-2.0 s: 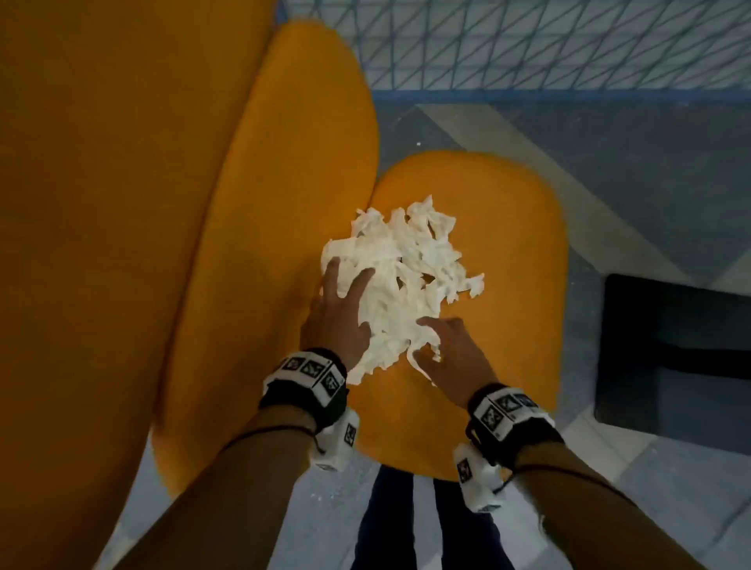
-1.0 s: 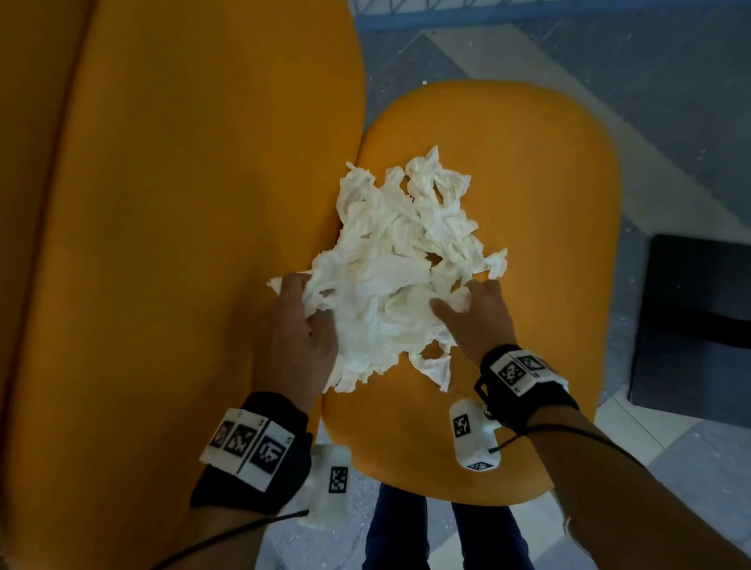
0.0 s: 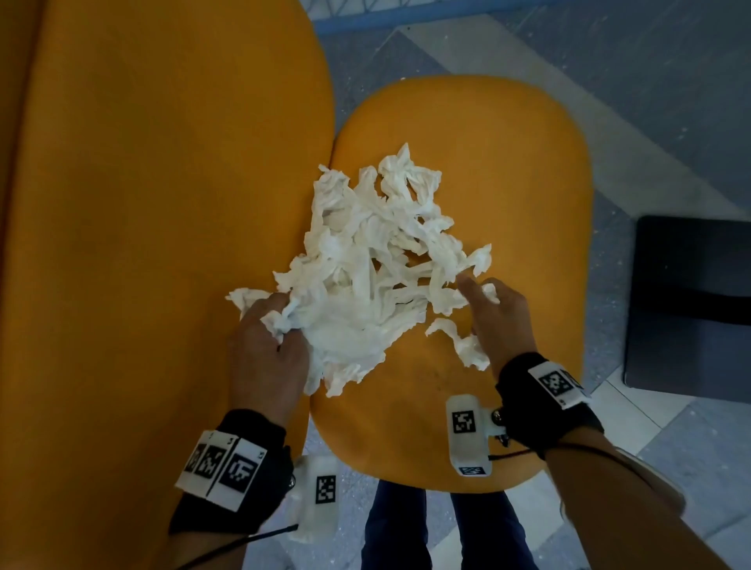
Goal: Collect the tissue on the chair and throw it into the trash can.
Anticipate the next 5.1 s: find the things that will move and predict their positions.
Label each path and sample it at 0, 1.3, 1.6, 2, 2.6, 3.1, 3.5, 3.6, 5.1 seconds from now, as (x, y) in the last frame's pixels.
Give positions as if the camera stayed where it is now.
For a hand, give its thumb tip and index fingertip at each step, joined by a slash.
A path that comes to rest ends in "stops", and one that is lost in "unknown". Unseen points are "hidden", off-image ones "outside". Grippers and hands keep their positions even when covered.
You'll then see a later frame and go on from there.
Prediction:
white tissue handful: (323, 335) (325, 343) (346, 347) (464, 413) outside outside (638, 513) (619, 497) (598, 485)
white tissue strips: (469, 296) (520, 315) (552, 321) (579, 396) outside outside (654, 533) (637, 516) (596, 484)
left hand: (295, 325)/(303, 298) (325, 336)/(330, 302) (350, 333)/(358, 301) (505, 372)/(511, 367) outside outside (628, 538)/(646, 532) (612, 519)/(632, 514) unknown
right hand: (461, 276)/(468, 299) (516, 324)/(515, 320) (549, 322)/(544, 327) (691, 373)/(605, 400) outside outside (667, 553)/outside (648, 538)/(661, 547) unknown

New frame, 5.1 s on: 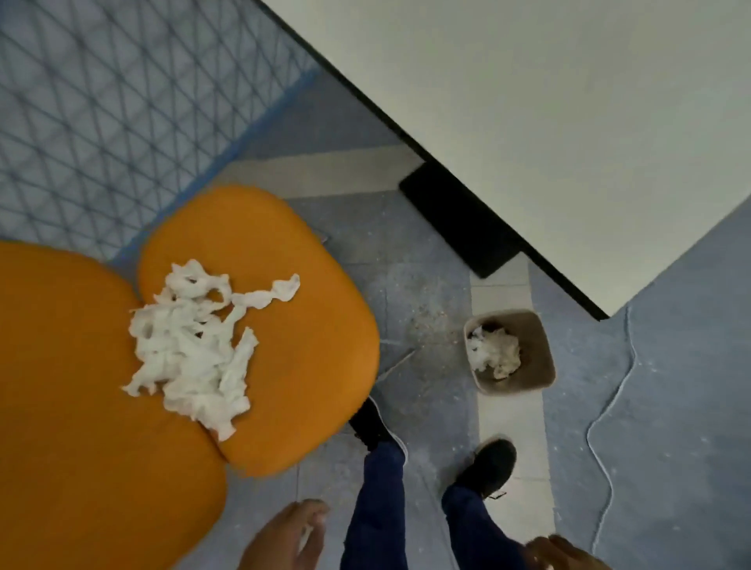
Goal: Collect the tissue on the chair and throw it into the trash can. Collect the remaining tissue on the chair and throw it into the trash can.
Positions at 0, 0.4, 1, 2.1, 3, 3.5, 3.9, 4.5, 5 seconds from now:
white tissue handful: hidden hidden (229, 408) (208, 380) (146, 382) (152, 398) (164, 406) (175, 403) (190, 371)
white tissue strips: (268, 294) (268, 294) (268, 294) (243, 301) (247, 293) (282, 271) (232, 283) (233, 281) (264, 285)

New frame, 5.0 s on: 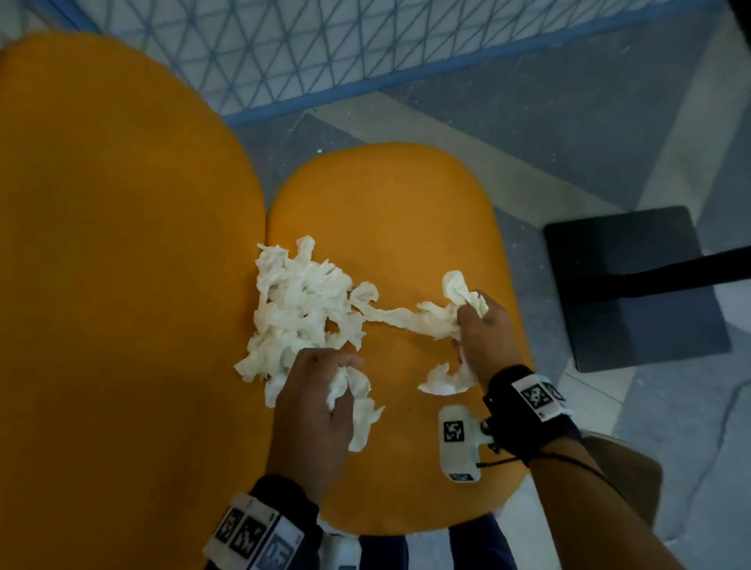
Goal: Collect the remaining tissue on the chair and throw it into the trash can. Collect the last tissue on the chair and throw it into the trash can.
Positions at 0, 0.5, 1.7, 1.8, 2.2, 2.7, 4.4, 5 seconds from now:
white tissue handful: (353, 402) (531, 464) (615, 480) (602, 475) (589, 478) (589, 478) hidden hidden
white tissue strips: (453, 315) (568, 488) (621, 495) (600, 489) (598, 492) (598, 492) hidden hidden
white tissue handful: hidden hidden hidden hidden hidden hidden (316, 390) (298, 346)
crumpled white tissue: hidden hidden hidden hidden hidden hidden (372, 305) (345, 317)
left hand: (344, 384)/(362, 363) (601, 460)/(589, 457) (629, 512)/(649, 498) (616, 511)/(632, 492) (612, 540)/(616, 529) unknown
right hand: (463, 310)/(452, 316) (620, 446)/(598, 462) (649, 523)/(654, 514) (625, 521)/(633, 505) outside unknown

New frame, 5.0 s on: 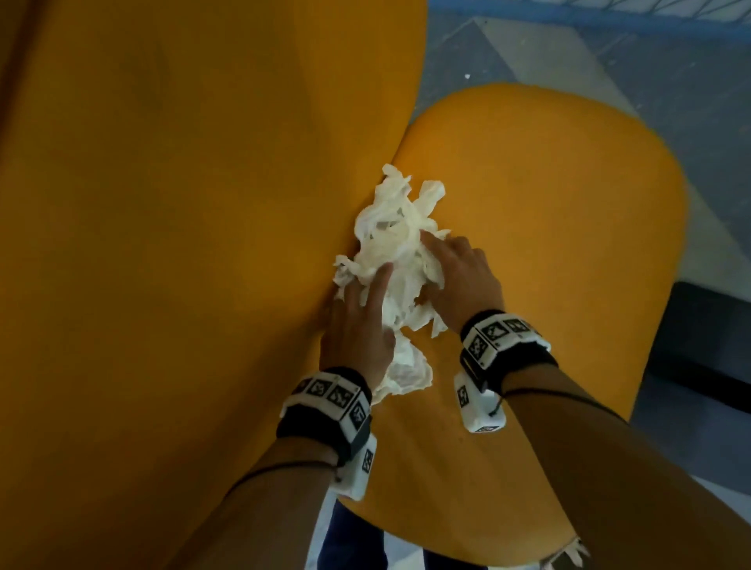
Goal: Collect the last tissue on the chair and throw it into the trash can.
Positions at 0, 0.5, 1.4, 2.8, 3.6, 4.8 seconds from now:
white tissue handful: (366, 294) (376, 343) (334, 392) (394, 443) outside (587, 554)
crumpled white tissue: (429, 288) (467, 331) (450, 360) (558, 487) outside (585, 566)
left hand: (393, 332)/(389, 267) (399, 355)/(376, 340) (350, 394)/(332, 416) (400, 477)/(413, 481) outside outside
right hand: (432, 287)/(423, 236) (471, 310)/(491, 327) (452, 368)/(449, 355) (586, 480)/(594, 508) outside outside

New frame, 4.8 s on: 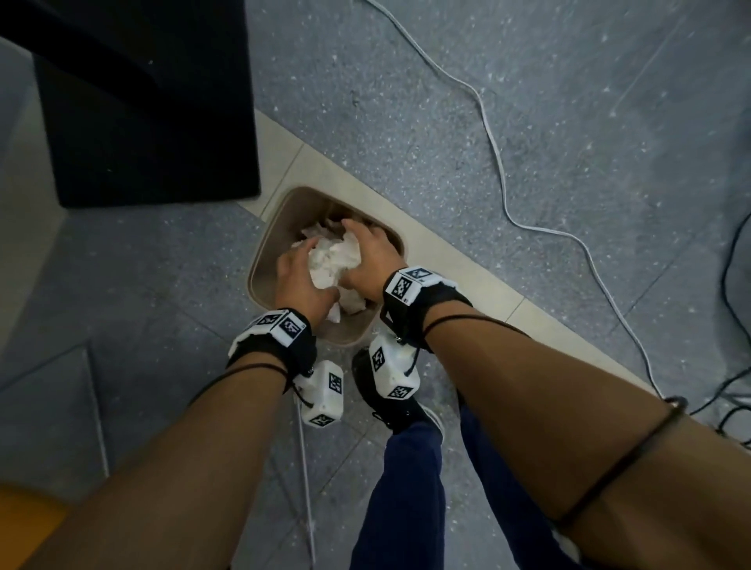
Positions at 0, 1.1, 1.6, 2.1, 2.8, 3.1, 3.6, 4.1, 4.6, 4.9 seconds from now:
white tissue handful: (322, 266) (329, 281) (329, 281) (329, 281) hidden hidden hidden hidden hidden hidden

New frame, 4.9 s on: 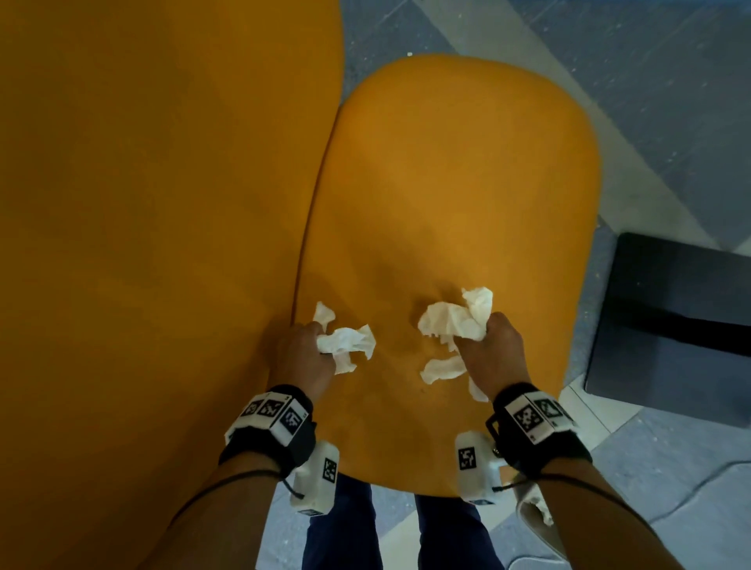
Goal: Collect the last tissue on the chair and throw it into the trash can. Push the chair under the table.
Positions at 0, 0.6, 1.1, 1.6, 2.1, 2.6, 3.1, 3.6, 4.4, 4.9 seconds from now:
small white tissue wad: (343, 341) (361, 390) (474, 440) outside outside (576, 504) (560, 492) (551, 490) stops
large white tissue wad: (458, 323) (496, 382) (627, 538) outside outside (588, 513) (579, 509) (561, 506) stops
left hand: (324, 351)/(327, 344) (374, 415)/(355, 377) (459, 446)/(489, 451) outside outside (573, 524)/(591, 508) (559, 514)/(571, 496) outside outside unknown
right hand: (460, 328)/(470, 330) (503, 377)/(486, 388) (629, 549)/(611, 519) outside outside (584, 524)/(586, 517) (594, 523)/(581, 507) outside outside unknown

